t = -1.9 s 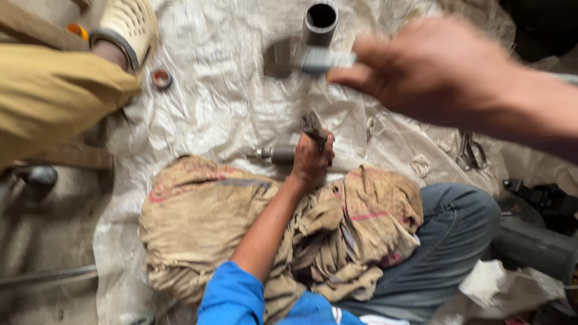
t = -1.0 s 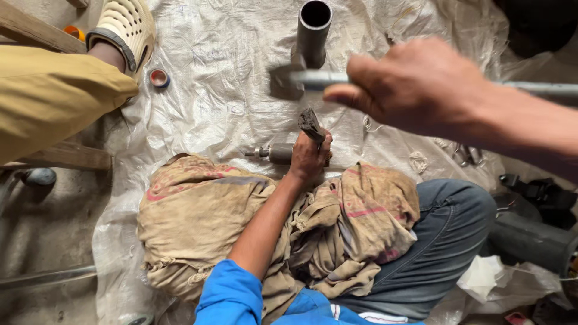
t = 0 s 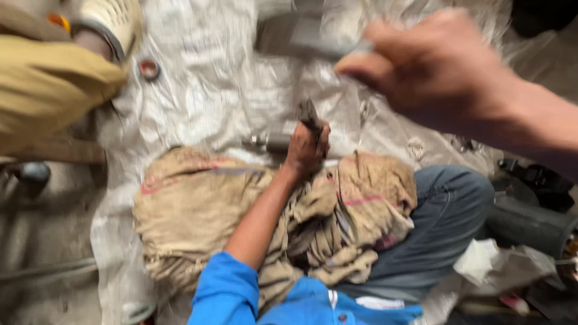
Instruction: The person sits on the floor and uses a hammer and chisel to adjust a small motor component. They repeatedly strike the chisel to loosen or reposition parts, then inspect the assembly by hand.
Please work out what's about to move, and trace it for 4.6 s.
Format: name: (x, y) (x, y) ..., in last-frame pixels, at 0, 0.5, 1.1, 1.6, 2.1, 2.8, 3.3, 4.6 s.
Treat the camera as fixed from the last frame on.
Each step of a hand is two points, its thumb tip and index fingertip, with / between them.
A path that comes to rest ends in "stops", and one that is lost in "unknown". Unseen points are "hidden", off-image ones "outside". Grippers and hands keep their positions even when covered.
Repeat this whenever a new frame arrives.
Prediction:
claw hammer with metal handle: (388, 56) (389, 24) (409, 102) (415, 95) (412, 96) (411, 115) (402, 109) (402, 109)
flat metal chisel: (311, 121) (311, 119) (317, 123) (313, 124) (310, 125) (313, 121) (306, 127) (284, 98)
motor armature with blue housing and gear: (284, 144) (284, 144) (284, 144) (284, 144) (284, 144) (284, 144) (297, 142) (312, 155)
left hand: (326, 132)/(324, 133) (328, 130)/(325, 126) (329, 133)/(325, 131) (327, 132)/(326, 130) (327, 135)/(325, 132) (329, 128)/(325, 139) (325, 124)/(327, 124) (308, 107)/(301, 90)
right hand: (347, 86)/(381, 92) (347, 60)/(379, 74) (336, 110)/(379, 102) (349, 107)/(388, 105) (360, 110)/(393, 109) (364, 123)/(374, 113) (317, 152)/(315, 112) (321, 177)/(309, 134)

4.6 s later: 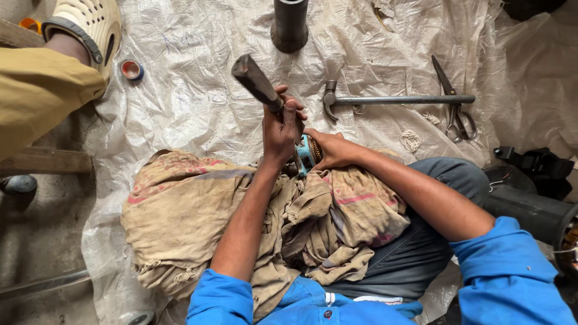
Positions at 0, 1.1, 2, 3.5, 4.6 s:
flat metal chisel: (269, 95) (271, 99) (280, 109) (305, 124) (301, 118)
motor armature with blue housing and gear: (303, 152) (308, 135) (306, 137) (272, 118) (285, 116)
left hand: (294, 103)/(286, 85) (291, 114)/(287, 92) (302, 118)/(302, 103) (322, 128)/(307, 120) (323, 120)/(318, 128)
right hand: (314, 173)/(299, 129) (310, 227)/(307, 211) (301, 209)/(312, 190) (315, 164)/(312, 153) (330, 112)/(331, 87)

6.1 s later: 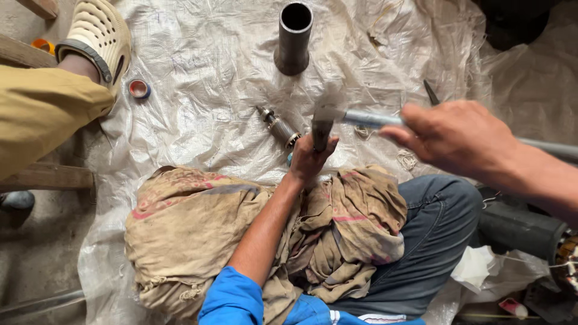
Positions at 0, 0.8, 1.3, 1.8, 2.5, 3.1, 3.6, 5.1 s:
claw hammer with metal handle: (433, 129) (430, 77) (419, 71) (431, 101) (396, 45) (411, 114) (426, 134) (396, 92)
flat metal chisel: (321, 135) (319, 132) (315, 130) (309, 124) (308, 132) (317, 132) (313, 134) (308, 130)
left hand: (340, 141)/(331, 141) (333, 136)/(323, 138) (329, 137)/(324, 141) (325, 137)/(317, 147) (325, 138)/(317, 146) (328, 136)/(315, 141) (324, 136)/(314, 138) (321, 138)/(311, 142)
right hand: (392, 125)/(424, 132) (417, 99)/(453, 110) (418, 99)/(460, 103) (385, 116)/(425, 112) (404, 90)/(417, 102) (376, 117)/(408, 115) (383, 124)/(409, 126) (363, 119)/(399, 126)

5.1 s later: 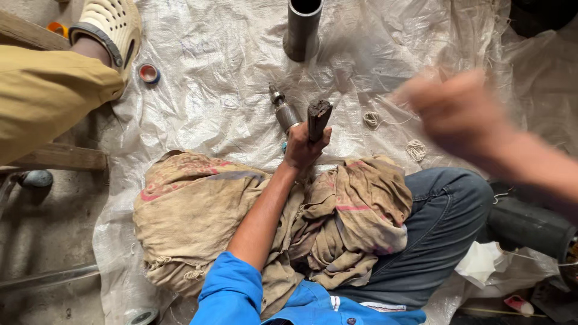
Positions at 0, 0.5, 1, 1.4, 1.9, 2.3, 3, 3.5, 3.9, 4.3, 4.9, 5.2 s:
claw hammer with metal handle: (406, 86) (406, 95) (424, 119) (399, 124) (392, 120) stops
flat metal chisel: (317, 124) (319, 128) (315, 126) (310, 127) (250, 124) (250, 119) (265, 122) (294, 108) (292, 105) (237, 74) (232, 58) (223, 74)
motor armature with blue housing and gear: (288, 118) (288, 118) (288, 118) (288, 118) (307, 137) (310, 135) (305, 136) (278, 139) (269, 130) (283, 139) (281, 142) (285, 148)
left hand: (329, 132)/(319, 136) (332, 133)/(321, 137) (327, 131)/(319, 128) (329, 127)/(326, 140) (229, 106)/(257, 123) (227, 101)/(255, 116) (262, 107)/(282, 123) (313, 115)/(314, 107) (313, 102)/(312, 122) (254, 63)/(259, 84) (236, 60)/(216, 47) (169, 39)/(151, 20)
right hand: (372, 112)/(408, 120) (373, 106)/(406, 120) (371, 113)/(400, 114) (356, 132)/(360, 110) (305, 173)/(321, 113) (302, 166)/(319, 119) (306, 164)/(311, 117) (310, 156)/(307, 130) (308, 149)/(307, 126) (307, 158)/(303, 125) (307, 159)/(306, 128) (307, 163)/(306, 131)

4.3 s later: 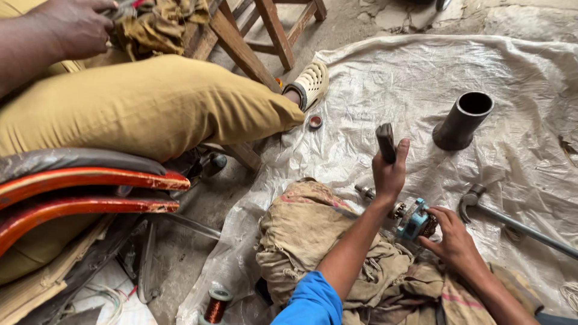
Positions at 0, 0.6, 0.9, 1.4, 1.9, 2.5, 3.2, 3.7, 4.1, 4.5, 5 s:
flat metal chisel: (387, 149) (380, 137) (384, 148) stops
motor armature with blue housing and gear: (402, 214) (400, 215) (402, 221) (402, 217) (401, 218) (427, 225) (427, 225) (407, 229) (415, 218) stops
thin blue pen-like tool: hidden hidden hidden (160, 66) (318, 144) (441, 205) (443, 210) (417, 193) (420, 191) (416, 193) (421, 196)
left hand: (407, 146)/(403, 162) (384, 139)/(371, 126) (361, 115)/(355, 102) (192, 95)/(138, 58) (259, 169)/(245, 153) (407, 179)/(410, 178) (444, 212)/(443, 196) (421, 196)/(415, 180) (422, 196)/(417, 180) (420, 196)/(414, 183) (425, 200)/(419, 185)
right hand: (420, 242)/(426, 210) (420, 242)/(430, 213) (419, 245)/(428, 216) (418, 245)/(427, 214) (419, 247)/(428, 215) (469, 245)/(467, 232) (460, 237)/(454, 237) (418, 260)/(431, 242) (429, 249)/(435, 221) (428, 238)/(446, 214) (430, 248)/(436, 222)

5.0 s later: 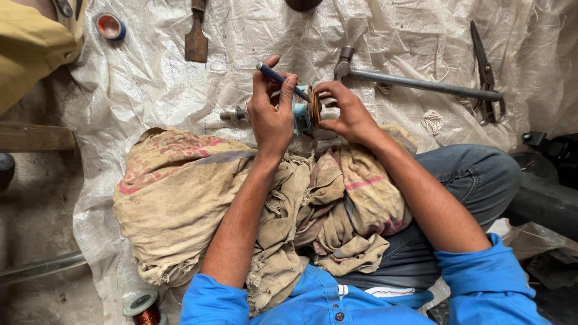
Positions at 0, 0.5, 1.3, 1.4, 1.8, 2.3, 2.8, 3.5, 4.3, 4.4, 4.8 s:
claw hammer with metal handle: (411, 83) (411, 83) (411, 83) (411, 83) (411, 83) (432, 90) (486, 43) (413, 100) (417, 42) (416, 48) (518, 49)
motor armature with blue housing and gear: (289, 111) (289, 107) (277, 109) (278, 110) (278, 106) (292, 97) (292, 106) (284, 88) (268, 62) (269, 66) (265, 61)
thin blue pen-like tool: (283, 82) (287, 83) (293, 82) (295, 87) (292, 78) (272, 53) (257, 79) (257, 79) hidden hidden hidden
left hand: (291, 79)/(277, 59) (295, 81)/(282, 61) (303, 83)/(298, 76) (304, 85)/(300, 80) (299, 83)/(296, 74) (274, 97)/(275, 69) (296, 105)/(292, 88) (287, 93)/(278, 74) (276, 70)/(263, 55) (272, 69)/(259, 56) (268, 70)/(254, 59)
right hand: (315, 125)/(314, 93) (314, 115)/(319, 82) (314, 124)/(315, 85) (314, 124)/(315, 84) (325, 119)/(320, 85) (379, 76)/(388, 70) (460, 42)/(436, 58) (389, 110)/(395, 117) (395, 65)/(406, 59) (394, 59)/(394, 58) (391, 72)/(402, 70)

